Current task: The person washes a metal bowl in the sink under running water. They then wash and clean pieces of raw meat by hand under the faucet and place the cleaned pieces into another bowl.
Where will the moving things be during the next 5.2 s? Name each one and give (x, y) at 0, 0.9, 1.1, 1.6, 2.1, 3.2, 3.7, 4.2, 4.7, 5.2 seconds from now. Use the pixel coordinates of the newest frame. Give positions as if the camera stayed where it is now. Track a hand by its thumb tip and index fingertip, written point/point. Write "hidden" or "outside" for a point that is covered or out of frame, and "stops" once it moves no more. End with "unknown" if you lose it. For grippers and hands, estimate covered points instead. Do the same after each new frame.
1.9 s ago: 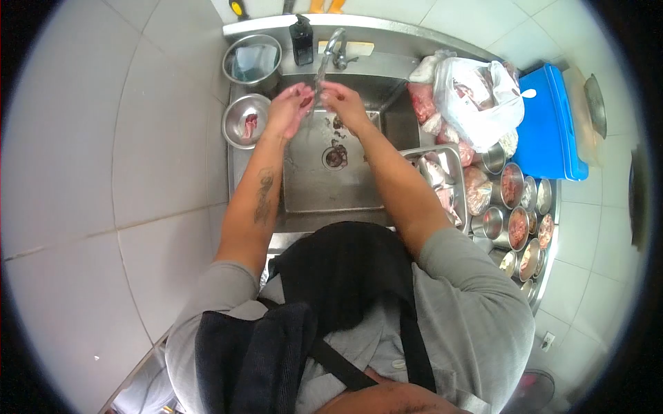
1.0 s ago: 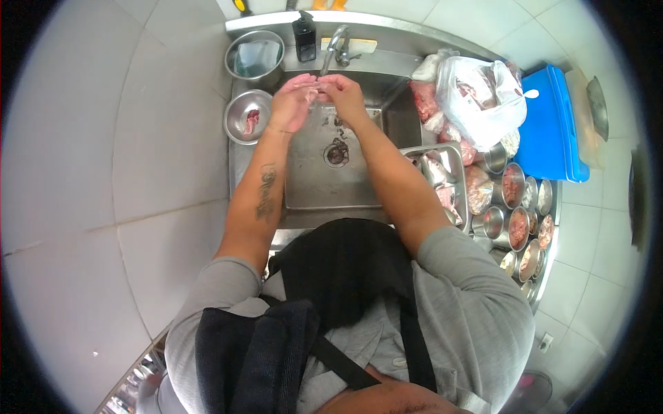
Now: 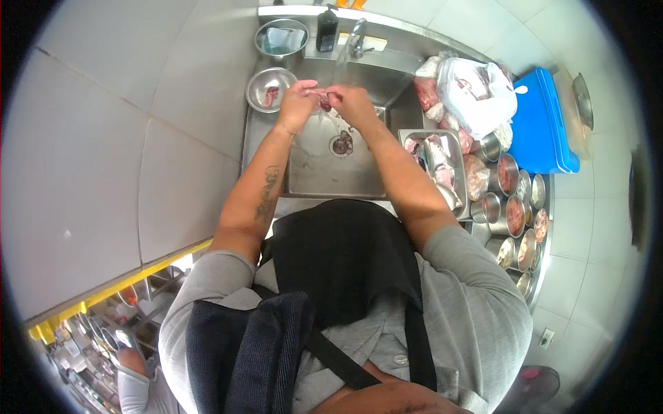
pink and dark red piece of raw offal: (323, 99) (300, 92) (309, 87) (318, 91) (319, 81) (320, 79) (320, 80) (322, 78) (327, 75) (336, 86)
left hand: (318, 93)/(315, 82) (307, 82)/(303, 75) (316, 73)/(315, 71) (331, 75)/(331, 75) (329, 61)/(332, 62) (336, 61)/(336, 63) (333, 60)/(333, 64) (336, 60)/(339, 62) (343, 58)/(344, 59) (347, 73)/(350, 75)
right hand: (331, 97)/(326, 90) (327, 61)/(326, 59) (331, 70)/(327, 65) (341, 76)/(337, 75) (341, 63)/(338, 59) (344, 61)/(340, 60) (342, 65)/(340, 63) (353, 62)/(351, 65) (349, 59)/(343, 61) (359, 97)/(357, 99)

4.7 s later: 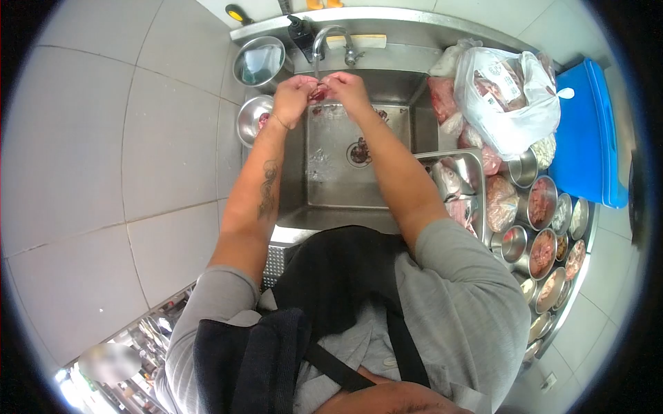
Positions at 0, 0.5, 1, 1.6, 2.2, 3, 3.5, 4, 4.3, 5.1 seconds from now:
pink and dark red piece of raw offal: (318, 92) (330, 103) (261, 113) (267, 123) stops
stringy pink and dark red piece of raw offal: (317, 110) (317, 110) (317, 110) (313, 108) (321, 139) (323, 108) (314, 100) (315, 91) (324, 89) (315, 94)
left hand: (314, 84)/(318, 83) (326, 99)/(329, 100) (263, 118)/(260, 110) (273, 177)/(274, 166) (275, 179)/(276, 166) (315, 103)/(324, 97) (309, 90)/(316, 90) (309, 80)/(317, 80) (317, 83)/(325, 80) (310, 88)/(315, 86)
right hand: (325, 80)/(321, 82) (356, 115)/(355, 116) (347, 158)/(348, 156) (319, 113)/(319, 106) (323, 136)/(321, 137) (338, 111)/(340, 96) (328, 93)/(325, 94) (351, 102)/(354, 92) (327, 93)/(327, 89) (358, 85)/(354, 82)

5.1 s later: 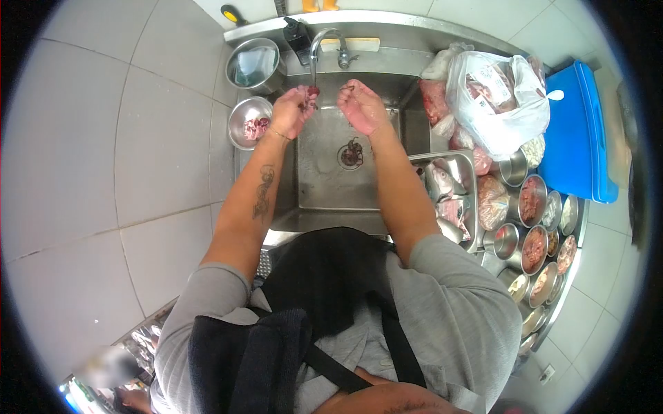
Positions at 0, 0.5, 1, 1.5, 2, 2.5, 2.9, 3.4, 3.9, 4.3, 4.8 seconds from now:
stringy pink and dark red piece of raw offal: (311, 96) (317, 88) (315, 95) (306, 93) (315, 101) (320, 108) (303, 107) (311, 100) (306, 95) stops
left hand: (305, 90)/(310, 88) (312, 82)/(317, 78) (310, 90)/(308, 81) (300, 85)/(297, 80) (313, 93)/(314, 85) (320, 105)/(322, 104) (302, 106)/(305, 101) (309, 100)/(314, 94) (304, 82)/(307, 84) stops
right hand: (353, 87)/(349, 85) (324, 94)/(323, 92) (334, 97)/(329, 99) (342, 100)/(343, 93) (324, 98)/(321, 96) (331, 105)/(327, 104) (357, 92)/(350, 89) (317, 104)/(316, 96) (332, 91)/(332, 87) (325, 89)/(325, 86) (318, 89)/(313, 84)

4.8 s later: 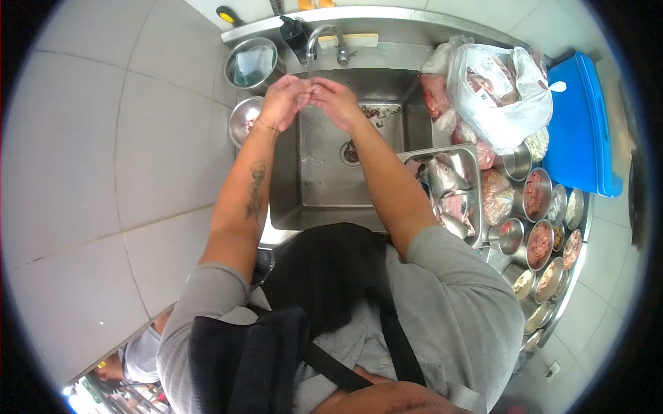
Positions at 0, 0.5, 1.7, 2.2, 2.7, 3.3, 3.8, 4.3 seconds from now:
stringy pink and dark red piece of raw offal: (309, 91) (306, 95) (315, 86) (323, 84) (312, 89) (311, 89) (304, 86) (313, 91)
left hand: (302, 84)/(302, 82) (304, 88)/(303, 82) (308, 92)/(315, 76) (308, 71)/(318, 69) (307, 82)/(314, 81) (299, 83)/(306, 81) (292, 76)/(302, 78) (295, 78)/(304, 79)
right hand: (317, 87)/(312, 82) (310, 89)/(306, 90) (320, 75)/(313, 72) (328, 81)/(326, 72) (317, 81)/(314, 78) stops

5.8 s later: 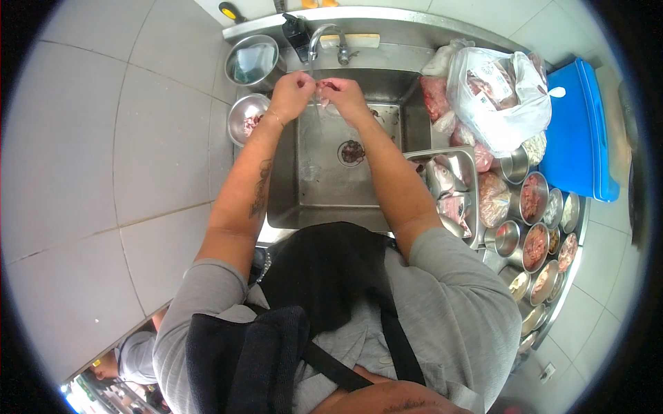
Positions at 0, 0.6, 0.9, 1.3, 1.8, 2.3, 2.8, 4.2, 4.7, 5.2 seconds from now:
stringy pink and dark red piece of raw offal: (325, 91) (330, 94) (325, 89) (326, 92) (324, 93) (328, 95) (331, 94) (331, 93) (336, 100) (341, 100)
left hand: (311, 82)/(312, 85) (318, 86)/(317, 84) (316, 85)/(316, 83) (302, 80)/(300, 79) (320, 87)/(319, 84) (305, 77)/(303, 81) (324, 88)/(323, 87) (320, 85)/(323, 82) (326, 97)/(329, 92) (312, 80)/(311, 80)
right hand: (321, 90)/(316, 86) (329, 90)/(325, 88) (321, 87)/(317, 87) (325, 86)/(321, 81) (324, 88)/(318, 86) (326, 88)/(321, 87) (329, 90)/(324, 87) (327, 88)/(323, 91) (333, 95)/(331, 99) (337, 95)/(333, 97)

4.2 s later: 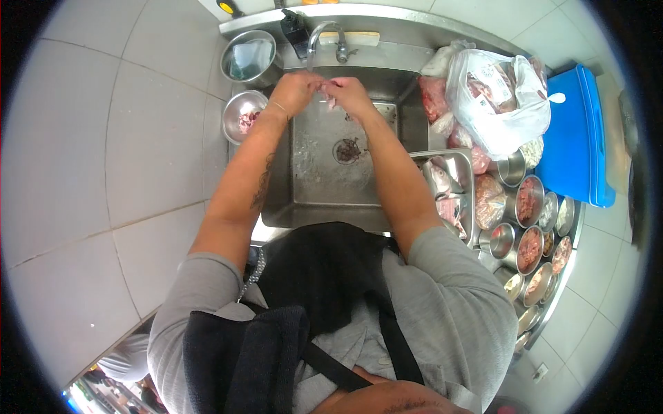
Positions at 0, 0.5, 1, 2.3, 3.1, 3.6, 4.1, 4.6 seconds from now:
stringy pink and dark red piece of raw offal: (328, 91) (333, 98) (339, 98) (249, 108) (291, 119) (317, 106) (254, 119) (254, 119)
left hand: (318, 83)/(321, 80) (324, 96)/(327, 91) (310, 79)/(308, 78) (247, 157)/(244, 150) (265, 130)/(269, 129) (275, 162)/(283, 152) (271, 173)/(274, 163) (269, 169)/(274, 158)
right hand: (325, 87)/(321, 89) (331, 94)/(328, 97) (336, 94)/(331, 95) (243, 106)/(234, 106) (280, 129)/(272, 117) (302, 119)/(302, 104) (263, 115)/(265, 100) (357, 114)/(360, 104)

